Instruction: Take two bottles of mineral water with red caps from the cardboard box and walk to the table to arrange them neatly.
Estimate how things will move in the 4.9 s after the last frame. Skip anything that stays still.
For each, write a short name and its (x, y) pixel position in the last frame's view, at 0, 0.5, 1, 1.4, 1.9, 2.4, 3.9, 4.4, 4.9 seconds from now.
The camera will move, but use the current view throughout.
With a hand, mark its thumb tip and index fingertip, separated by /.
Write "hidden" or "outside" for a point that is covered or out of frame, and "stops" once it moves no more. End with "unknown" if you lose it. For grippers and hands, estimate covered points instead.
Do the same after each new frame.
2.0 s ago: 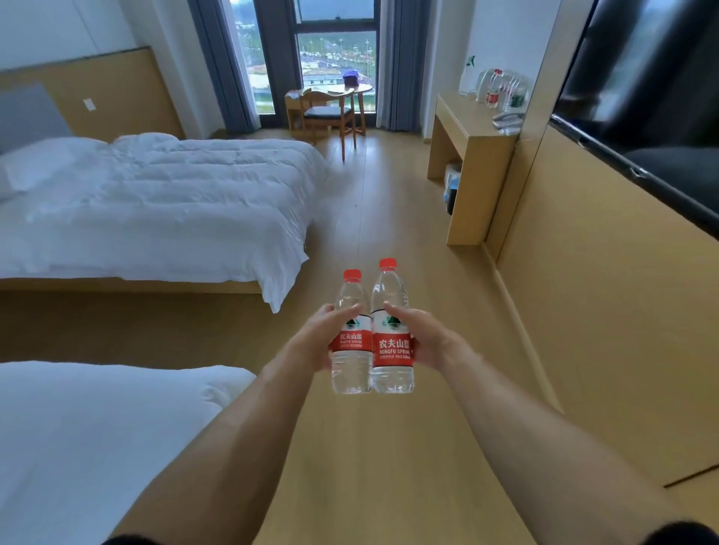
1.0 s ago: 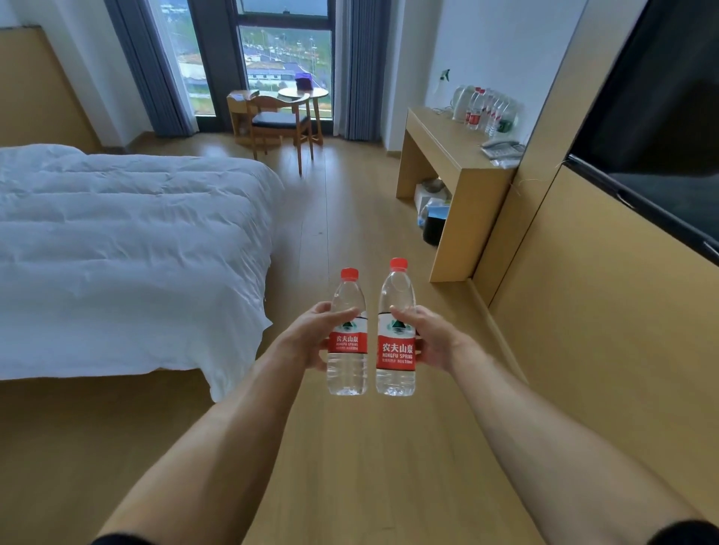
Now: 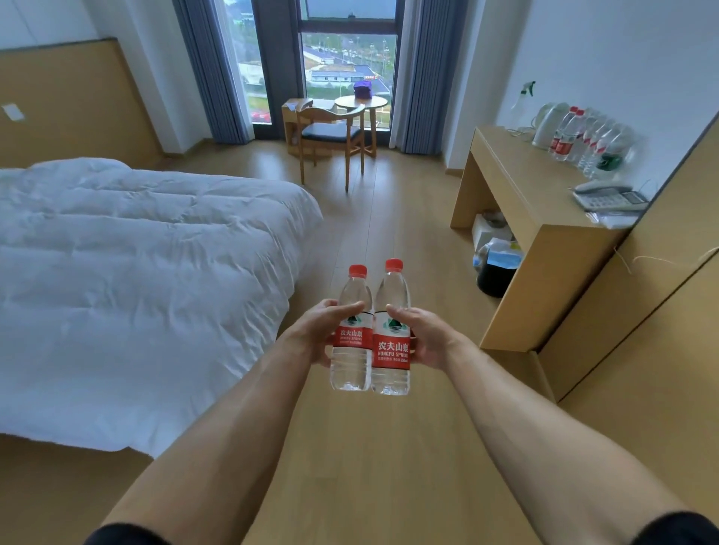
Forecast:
small red-capped water bottle: (353, 330) (366, 266) (365, 208) (374, 188) (389, 158) (415, 143) (521, 121) (552, 129) (557, 136)
tall red-capped water bottle: (392, 330) (395, 264) (388, 206) (394, 187) (406, 156) (431, 144) (532, 125) (559, 135) (565, 139)
left hand: (369, 307)/(352, 310) (377, 246)/(368, 257) (375, 190)/(370, 202) (383, 173)/(379, 185) (396, 146)/(388, 154) (423, 133)/(418, 140) (529, 117)/(529, 117) (550, 131)/(559, 125) (555, 138)/(564, 133)
right hand: (381, 311)/(379, 321) (385, 247)/(384, 259) (381, 191)/(382, 203) (389, 174)/(390, 184) (402, 144)/(402, 155) (428, 132)/(429, 143) (531, 117)/(540, 122) (552, 133)/(566, 135) (556, 137)/(573, 139)

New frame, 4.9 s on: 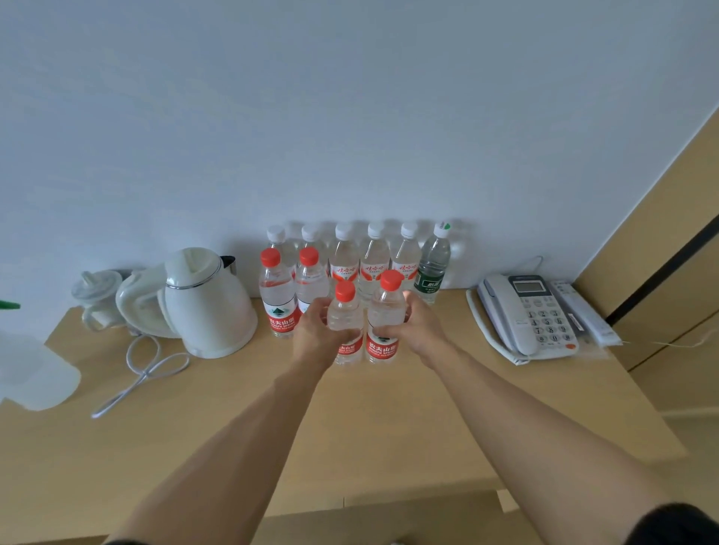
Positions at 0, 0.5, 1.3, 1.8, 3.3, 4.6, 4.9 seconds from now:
small red-capped water bottle: (346, 325) (354, 328) (356, 328) (350, 298) stops
tall red-capped water bottle: (385, 319) (388, 324) (391, 322) (391, 322) (382, 286) stops
left hand: (359, 334)/(336, 306) (366, 338)/(346, 312) (360, 308)/(356, 283) (356, 274)/(348, 261) (352, 270)/(344, 256) stops
right hand: (372, 333)/(389, 303) (377, 336)/(393, 304) (383, 315)/(389, 290) (384, 319)/(391, 289) (380, 283)/(397, 266) stops

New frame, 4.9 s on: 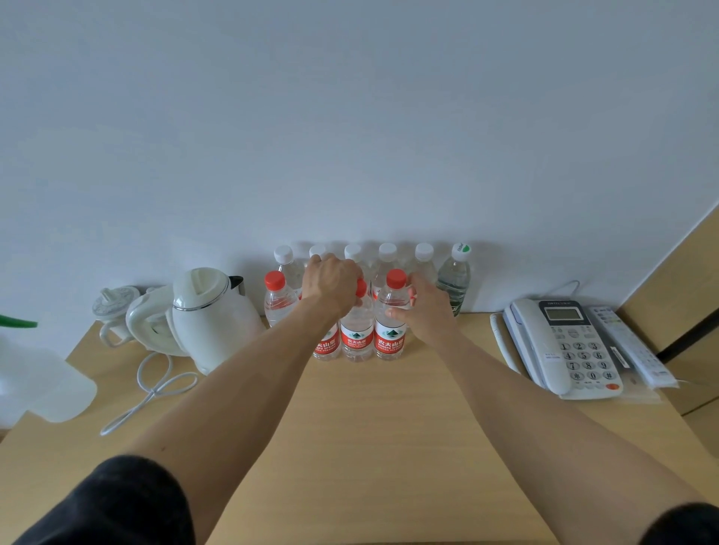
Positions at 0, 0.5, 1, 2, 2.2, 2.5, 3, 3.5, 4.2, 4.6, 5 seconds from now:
left hand: (359, 294)/(352, 279) (355, 280)/(350, 264) (414, 244)/(400, 231) outside outside unknown
right hand: (389, 309)/(404, 290) (409, 307)/(407, 283) (461, 290)/(467, 274) outside outside unknown

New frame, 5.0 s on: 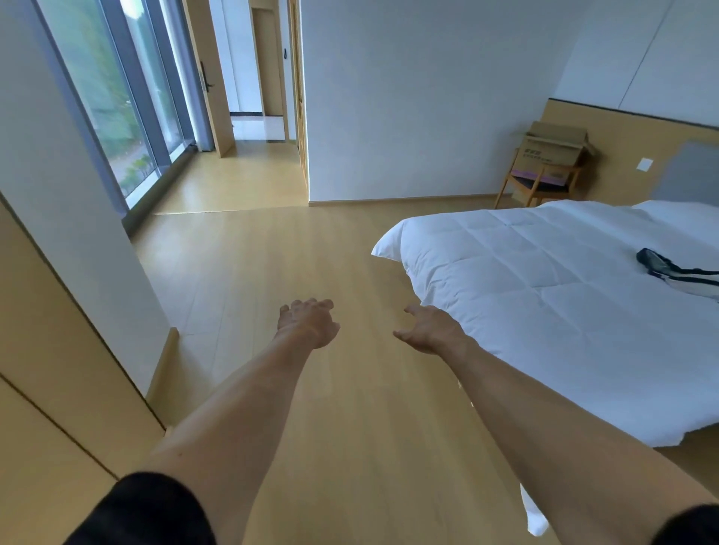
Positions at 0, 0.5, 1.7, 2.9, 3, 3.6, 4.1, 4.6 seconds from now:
left hand: (336, 320)/(329, 304) (329, 255)/(326, 249) (326, 171)/(325, 169) (349, 141)/(350, 141) (353, 139)/(353, 140) (392, 131)/(395, 132) (421, 133)/(425, 134) (461, 132)/(465, 132)
right hand: (393, 329)/(406, 308) (359, 261)/(369, 251) (339, 174)/(346, 172) (357, 146)/(363, 148) (360, 145)/(367, 146) (399, 138)/(407, 139) (425, 138)/(434, 139) (465, 136)/(474, 137)

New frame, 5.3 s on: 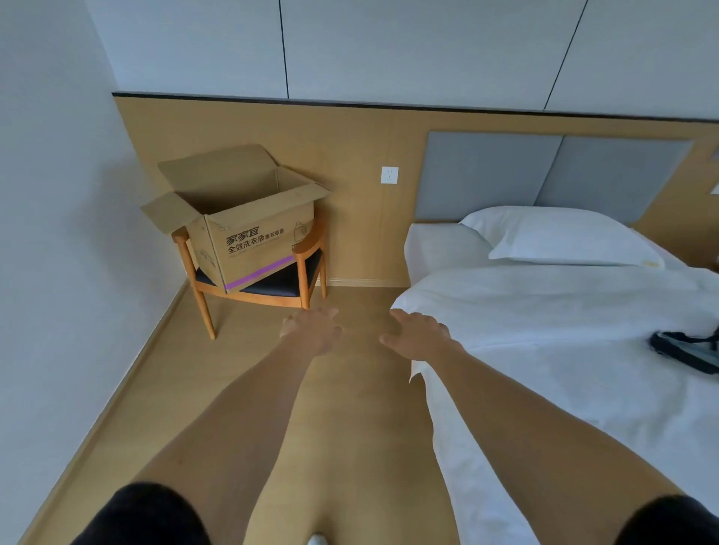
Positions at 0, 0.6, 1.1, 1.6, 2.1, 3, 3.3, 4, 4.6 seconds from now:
tall red-capped water bottle: hidden hidden hidden hidden (284, 206) (284, 206) (283, 205) (258, 210) (251, 218)
small red-capped water bottle: hidden hidden hidden hidden hidden (297, 213) (298, 216) (297, 224) (266, 229)
left hand: (337, 326)/(332, 316) (311, 248)/(309, 244) (296, 200)/(293, 197) (275, 182)/(270, 181) (256, 169)/(252, 170) (276, 212)/(277, 212) (280, 214)/(289, 212) (259, 218)/(262, 216) (251, 228)/(247, 224)
right hand: (386, 335)/(392, 314) (345, 250)/(356, 238) (324, 199)/(328, 191) (304, 182)/(306, 176) (285, 165)/(287, 160) (293, 205)/(289, 210) (293, 208)/(290, 214) (294, 219)/(293, 223) (265, 226)/(265, 228)

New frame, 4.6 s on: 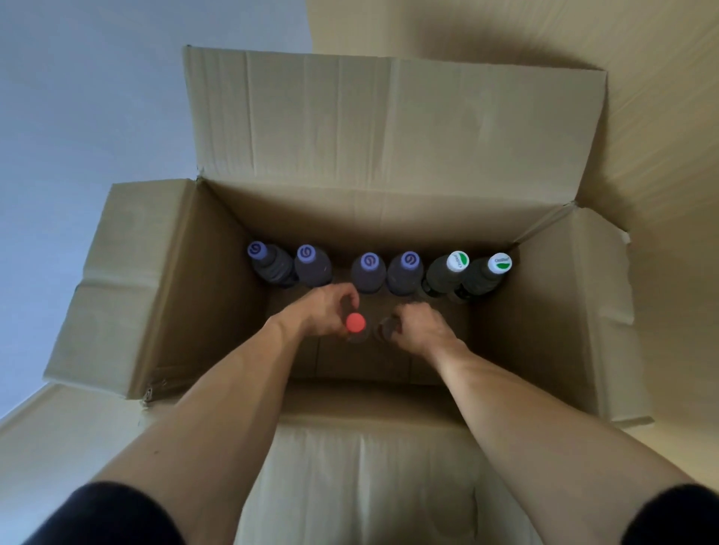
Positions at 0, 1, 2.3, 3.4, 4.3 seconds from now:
tall red-capped water bottle: (355, 328) (344, 300) (188, 393) outside hidden
small red-capped water bottle: (392, 329) (397, 312) (333, 349) outside hidden
left hand: (344, 339)/(354, 308) (369, 270)/(369, 266) (226, 336)/(228, 312) outside unknown
right hand: (392, 331)/(394, 322) (397, 287)/(400, 286) (284, 305)/(300, 283) outside unknown

